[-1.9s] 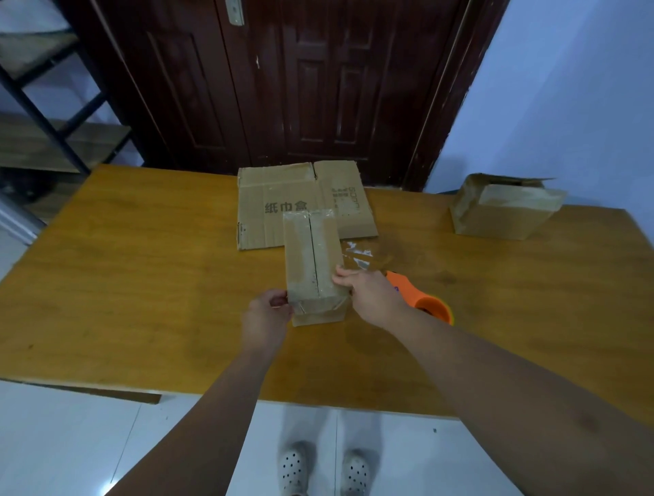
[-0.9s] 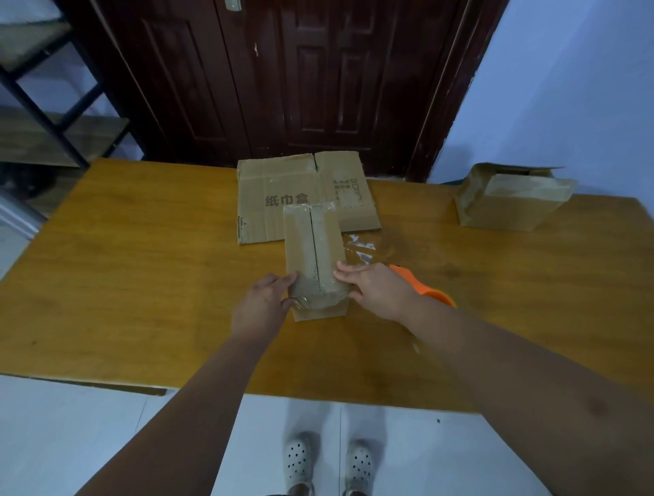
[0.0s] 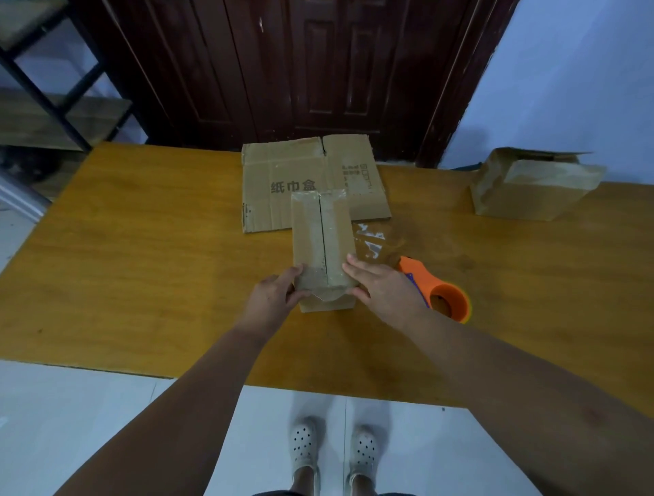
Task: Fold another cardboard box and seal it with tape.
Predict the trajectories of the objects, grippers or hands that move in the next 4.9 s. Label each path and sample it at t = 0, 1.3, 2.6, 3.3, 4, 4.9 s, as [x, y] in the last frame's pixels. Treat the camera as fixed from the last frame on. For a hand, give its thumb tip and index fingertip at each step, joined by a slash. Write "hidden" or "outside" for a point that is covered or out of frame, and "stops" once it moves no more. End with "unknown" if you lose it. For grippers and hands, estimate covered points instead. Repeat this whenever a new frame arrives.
narrow plain cardboard box: [324, 251] [326, 250] [323, 248] [331, 250] [340, 234] [327, 272]
left hand: [306, 292]/[300, 265] [332, 280]/[330, 258] [318, 298]/[325, 271] [288, 261]/[285, 262] [324, 272]/[336, 241] [283, 234]/[274, 177]
right hand: [346, 287]/[339, 257] [346, 282]/[345, 259] [345, 292]/[349, 266] [344, 276]/[360, 246] [333, 249]/[366, 226] unknown

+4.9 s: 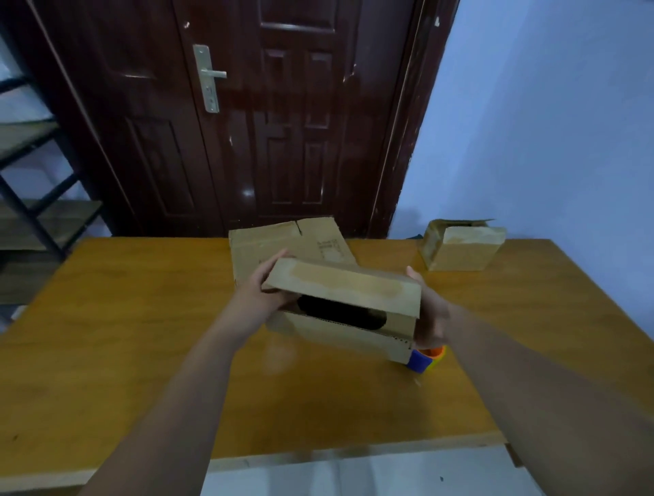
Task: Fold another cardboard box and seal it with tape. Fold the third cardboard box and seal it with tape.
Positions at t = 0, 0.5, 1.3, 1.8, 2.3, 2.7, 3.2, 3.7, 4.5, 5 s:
narrow plain cardboard box: [342, 309] [382, 283] [398, 232] [389, 239] [396, 239] [407, 239] [415, 233] stops
left hand: [302, 287]/[291, 246] [366, 287]/[345, 283] [371, 226]/[355, 229] [368, 224]/[352, 224] [366, 225]/[365, 227] [373, 219]/[371, 223] [378, 206]/[372, 215] [334, 244]/[334, 241] [258, 285]/[237, 288] [228, 258]/[224, 275]

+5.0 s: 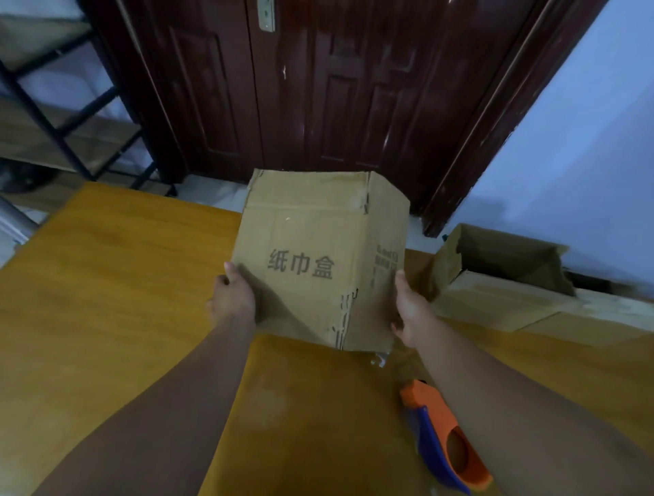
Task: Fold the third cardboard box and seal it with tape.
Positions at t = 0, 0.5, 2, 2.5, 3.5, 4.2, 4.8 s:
cardboard box with printed Chinese characters: [320, 260] [338, 311] [353, 351] [360, 350] [354, 340] [354, 342] [343, 318]
left hand: [223, 263]/[221, 276] [239, 284]/[262, 283] [317, 406]/[306, 411] [343, 417]/[373, 373] [309, 309]/[301, 308] [280, 292]/[258, 259] [236, 272]/[249, 254]
right hand: [397, 269]/[392, 293] [405, 292]/[369, 319] [440, 275]/[425, 277] [441, 264]/[424, 260] [437, 288]/[420, 299] [405, 301]/[426, 274] [441, 258]/[430, 278]

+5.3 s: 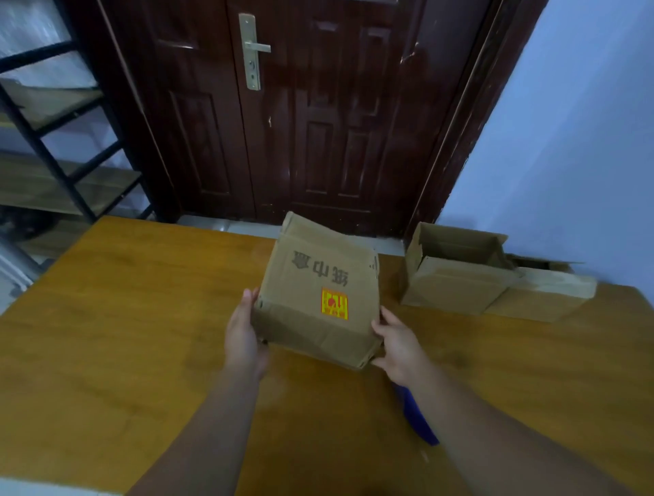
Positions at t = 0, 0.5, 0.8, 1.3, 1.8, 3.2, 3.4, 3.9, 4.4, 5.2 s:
cardboard box with printed Chinese characters: [319, 292] [303, 309] [306, 306] [315, 302] [328, 332] [326, 337] [324, 337] [323, 336] [323, 335] [323, 342]
orange and blue tape dispenser: [417, 417] [417, 417] [417, 417] [417, 417] [417, 417] [417, 417] [417, 417] [411, 384] [423, 385] [371, 332]
left hand: [248, 291]/[261, 289] [231, 332]/[240, 336] [253, 314]/[247, 329] [263, 338]/[258, 333] [243, 334]/[261, 339] [316, 337]/[328, 301] [348, 344]/[344, 312] [360, 359]/[344, 308] [358, 358]/[343, 308] [308, 296]/[291, 278]
right hand: [372, 324]/[375, 306] [348, 344]/[364, 317] [351, 350]/[360, 317] [363, 357]/[373, 315] [379, 319]/[372, 342] [369, 317]/[364, 312] [403, 313]/[398, 308] [389, 405]/[427, 369] [408, 390]/[432, 354] [362, 293]/[354, 275]

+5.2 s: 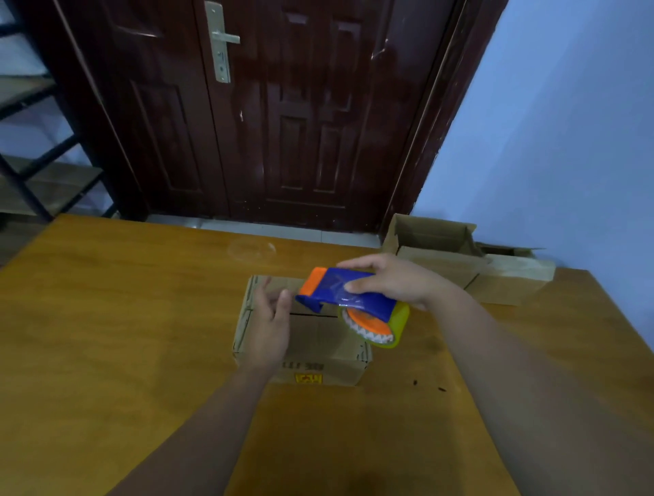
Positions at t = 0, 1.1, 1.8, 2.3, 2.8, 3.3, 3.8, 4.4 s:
orange and blue tape dispenser: [356, 304] [348, 299] [337, 298] [331, 304] [330, 304] [333, 304] [357, 301] [357, 297]
left hand: [288, 288]/[269, 271] [239, 269]/[239, 267] [215, 285]/[223, 295] [201, 284]/[224, 283] [190, 264]/[222, 272] [186, 281]/[214, 287] [227, 284]/[234, 280] [235, 291]/[238, 292]
right hand: [341, 282]/[333, 265] [337, 304]/[331, 268] [365, 308]/[356, 273] [362, 315]/[357, 279] [362, 315]/[357, 281] [363, 316]/[359, 282] [377, 321]/[379, 288] [375, 320]/[380, 285]

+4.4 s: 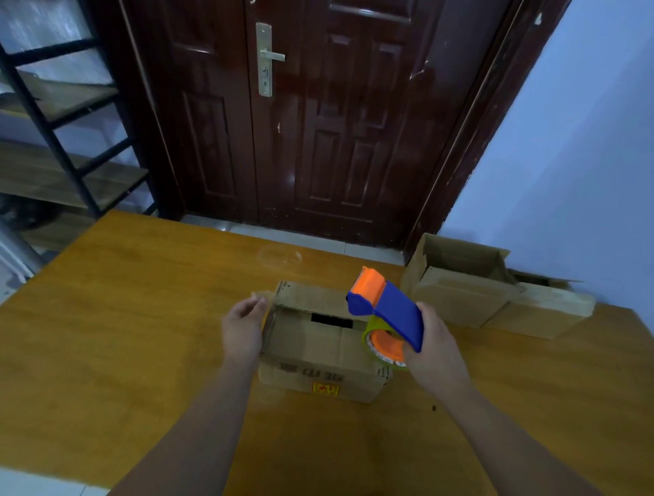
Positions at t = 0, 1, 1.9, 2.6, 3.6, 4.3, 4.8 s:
orange and blue tape dispenser: [386, 315] [378, 299] [368, 312] stops
left hand: [264, 297]/[266, 297] [269, 305]/[269, 303] [259, 314]/[250, 310] [265, 313]/[239, 322] [320, 319]/[289, 285] [335, 336]/[300, 286] [333, 334]/[300, 286]
right hand: [399, 340]/[406, 304] [392, 321]/[403, 284] [386, 329]/[393, 289] [378, 332]/[392, 289] [383, 334]/[395, 294] [377, 327]/[393, 311] [374, 333]/[389, 287]

